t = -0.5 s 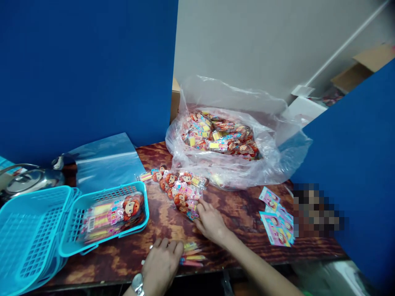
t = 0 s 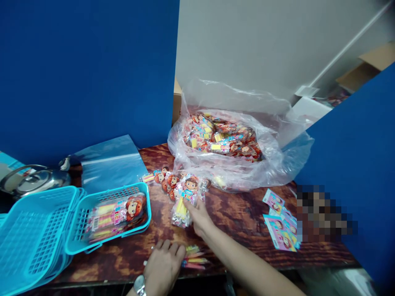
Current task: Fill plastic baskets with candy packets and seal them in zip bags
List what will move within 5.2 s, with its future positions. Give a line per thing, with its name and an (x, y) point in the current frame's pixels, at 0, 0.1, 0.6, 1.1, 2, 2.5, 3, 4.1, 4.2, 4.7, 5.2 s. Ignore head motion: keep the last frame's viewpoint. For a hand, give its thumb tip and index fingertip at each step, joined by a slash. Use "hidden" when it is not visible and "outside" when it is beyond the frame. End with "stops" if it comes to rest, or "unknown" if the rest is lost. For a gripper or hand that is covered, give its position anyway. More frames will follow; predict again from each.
stack of candy packets: (186, 257) (185, 258) (186, 259) (186, 252) (186, 240) (187, 235) (190, 235) (122, 200) (122, 201) (124, 203) (124, 204)
cartoon girl candy packet: (185, 201) (182, 200) (179, 202) (184, 236) hidden hidden hidden hidden hidden hidden hidden
left hand: (179, 259)/(183, 252) (179, 260)/(182, 253) (178, 261)/(182, 255) (183, 254)/(182, 248) (183, 255)/(183, 244) (181, 239)/(191, 221) (180, 250)/(188, 220) (114, 220)/(120, 192) (111, 214)/(117, 191) (116, 213)/(120, 193) (117, 214)/(131, 194)
right hand: (184, 198)/(184, 195) (180, 197)/(183, 194) (180, 209)/(177, 195) (192, 237)/(184, 229) (199, 206)/(188, 210) (202, 206)/(189, 209) (204, 210)/(193, 210) (201, 212)/(194, 211) (200, 212)/(194, 211) (165, 217)/(160, 207) (142, 201)/(138, 199)

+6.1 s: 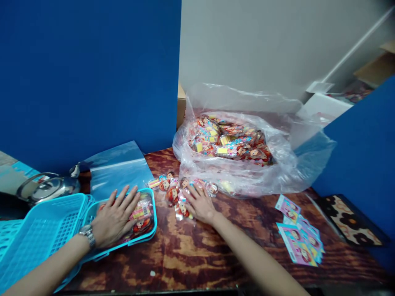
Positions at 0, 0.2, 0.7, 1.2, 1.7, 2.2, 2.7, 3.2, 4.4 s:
stack of candy packets: (131, 215) (130, 215) (123, 220) stops
stack of candy packets: (184, 207) (190, 228) (195, 227) (196, 226) (190, 230) (192, 227) (187, 228) (198, 244) (189, 255)
cartoon girl candy packet: hidden (186, 196) (191, 196) (189, 193) (186, 206) (185, 203) (191, 204) stops
left hand: (139, 219)/(141, 196) (136, 221)/(141, 195) (193, 265)/(201, 237) (194, 254)/(197, 232) (194, 258)/(194, 237) (193, 258)/(195, 237) (181, 262)/(175, 235) (185, 253)/(190, 235) (180, 256)/(185, 255)
right hand: (186, 205)/(184, 192) (192, 214)/(186, 199) (199, 195)/(196, 193) (193, 202)/(191, 196) (191, 217)/(187, 205) (192, 214)/(189, 199) (199, 242)/(192, 231) (209, 252)/(203, 226) (188, 224)/(188, 215)

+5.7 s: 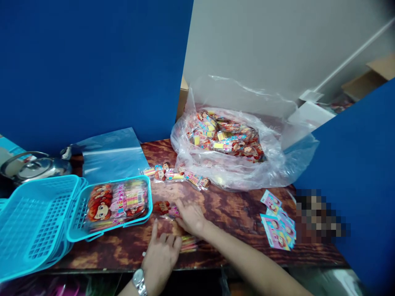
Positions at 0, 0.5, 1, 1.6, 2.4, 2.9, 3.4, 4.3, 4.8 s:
stack of candy packets: (181, 244) (183, 244) (183, 244) (182, 244) (182, 234) (183, 234) (182, 236) (115, 209) (118, 203)
cartoon girl candy packet: (174, 173) (174, 173) (174, 173) (169, 189) hidden hidden hidden hidden hidden
left hand: (172, 245)/(177, 245) (174, 246)/(178, 245) (174, 245)/(178, 245) (177, 245)/(177, 244) (177, 243)/(179, 236) (174, 242)/(180, 214) (172, 248)/(180, 225) (115, 219)/(122, 199) (123, 215)/(126, 192)
right hand: (179, 218)/(175, 203) (189, 198)/(189, 192) (182, 205)/(178, 189) (177, 199)/(171, 186) (200, 209)/(189, 209) (201, 215)/(191, 216) (196, 216)/(189, 216) (125, 198)/(123, 192) (125, 212)/(122, 191)

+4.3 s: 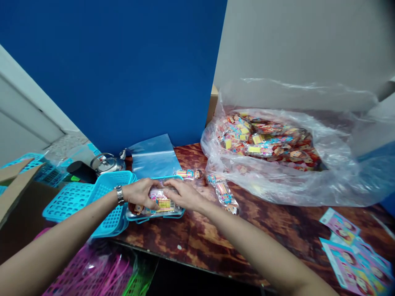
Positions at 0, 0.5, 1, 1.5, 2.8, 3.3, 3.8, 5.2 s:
cartoon girl candy packet: (222, 192) (222, 192) (222, 192) (222, 192) (222, 192) (222, 192) (222, 192) (271, 236)
cartoon girl candy packet: (188, 174) (188, 174) (188, 174) (189, 172) (200, 213) (200, 213) (200, 213) hidden
handful of candy packets: hidden hidden hidden hidden (264, 147) (275, 143) hidden (293, 206)
left hand: (158, 208)/(162, 193) (163, 206)/(164, 188) (165, 212)/(165, 182) (164, 209)/(166, 181) unknown
right hand: (165, 192)/(163, 186) (165, 204)/(162, 187) (167, 207)/(162, 184) (194, 185)/(190, 177) (275, 149)/(266, 144) (291, 136)/(288, 133) unknown

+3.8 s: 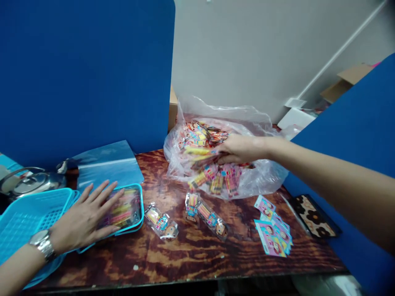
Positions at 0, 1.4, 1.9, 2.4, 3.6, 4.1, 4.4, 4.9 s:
stack of candy packets: (114, 211) (106, 214) stops
cartoon girl candy packet: (212, 220) (222, 227) hidden hidden hidden hidden hidden hidden
handful of candy packets: hidden (231, 199) (212, 222) (187, 207) (172, 195) (171, 201) stops
left hand: (119, 225)/(128, 196) (216, 237)/(220, 220) (181, 233)/(192, 231) (161, 251)/(165, 233) (180, 234)/(185, 218) (179, 250)/(180, 233) (180, 252)/(180, 234) (175, 253)/(178, 236)

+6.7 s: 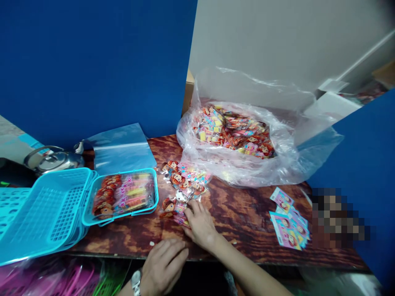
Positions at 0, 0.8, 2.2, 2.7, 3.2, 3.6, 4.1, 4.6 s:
handful of candy packets: (185, 180) (185, 180) (187, 178) (180, 180) (180, 186) (180, 188) (183, 182) (182, 181)
stack of candy packets: (176, 242) (184, 225) (180, 223) (180, 227) (182, 230) (182, 232) (183, 237) (182, 237)
left hand: (177, 260)/(188, 251) (174, 231)/(178, 209) (170, 228)/(178, 222) (172, 229)/(179, 220) (173, 230)/(180, 222) (174, 232)/(181, 223) (175, 237)/(181, 227) (173, 239)/(181, 229)
right hand: (186, 227)/(185, 214) (190, 234)/(188, 208) (193, 192)/(188, 188) (188, 184)/(186, 171) (195, 181)/(192, 173) (183, 182)/(184, 176) (191, 206)/(182, 201) (194, 199)/(185, 199)

